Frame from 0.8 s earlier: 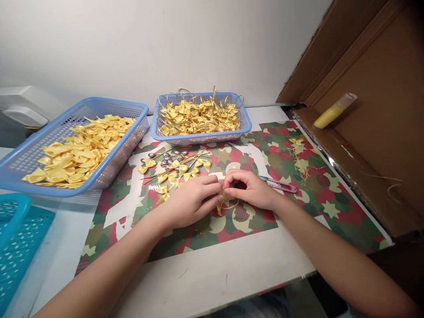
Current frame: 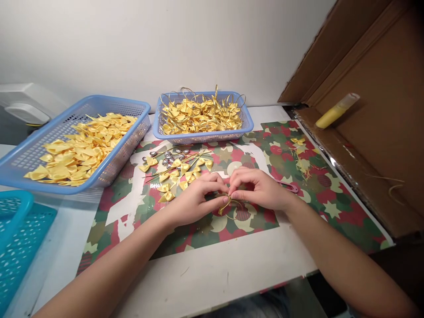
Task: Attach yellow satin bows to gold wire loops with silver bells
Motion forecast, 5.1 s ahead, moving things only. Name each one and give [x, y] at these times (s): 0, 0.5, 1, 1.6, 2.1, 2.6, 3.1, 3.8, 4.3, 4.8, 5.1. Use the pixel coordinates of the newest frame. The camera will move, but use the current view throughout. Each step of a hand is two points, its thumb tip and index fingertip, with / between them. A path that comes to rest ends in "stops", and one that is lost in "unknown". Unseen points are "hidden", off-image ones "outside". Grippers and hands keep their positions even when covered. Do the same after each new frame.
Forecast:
yellow satin bow with gold wire loop: [225, 205] [227, 208] [234, 203] [236, 202] [232, 208] [230, 209] [232, 210] stops
left hand: [229, 197]/[230, 203] [232, 198]/[226, 208] [230, 201]/[230, 203] [227, 210]/[229, 211] [229, 211]/[230, 216] [240, 196]/[244, 196] [234, 206]/[237, 212] [232, 204]/[228, 205] [233, 199]/[231, 201] [242, 203]/[236, 208] [238, 203]/[234, 210]
right hand: [229, 196]/[230, 200] [230, 197]/[229, 199] [251, 186]/[256, 190] [251, 177]/[254, 181] [256, 172]/[260, 176] [257, 177]/[261, 182] [256, 178]/[260, 182] [263, 170]/[269, 175] [264, 168]/[268, 172] [265, 167]/[268, 172] [269, 163]/[273, 166]

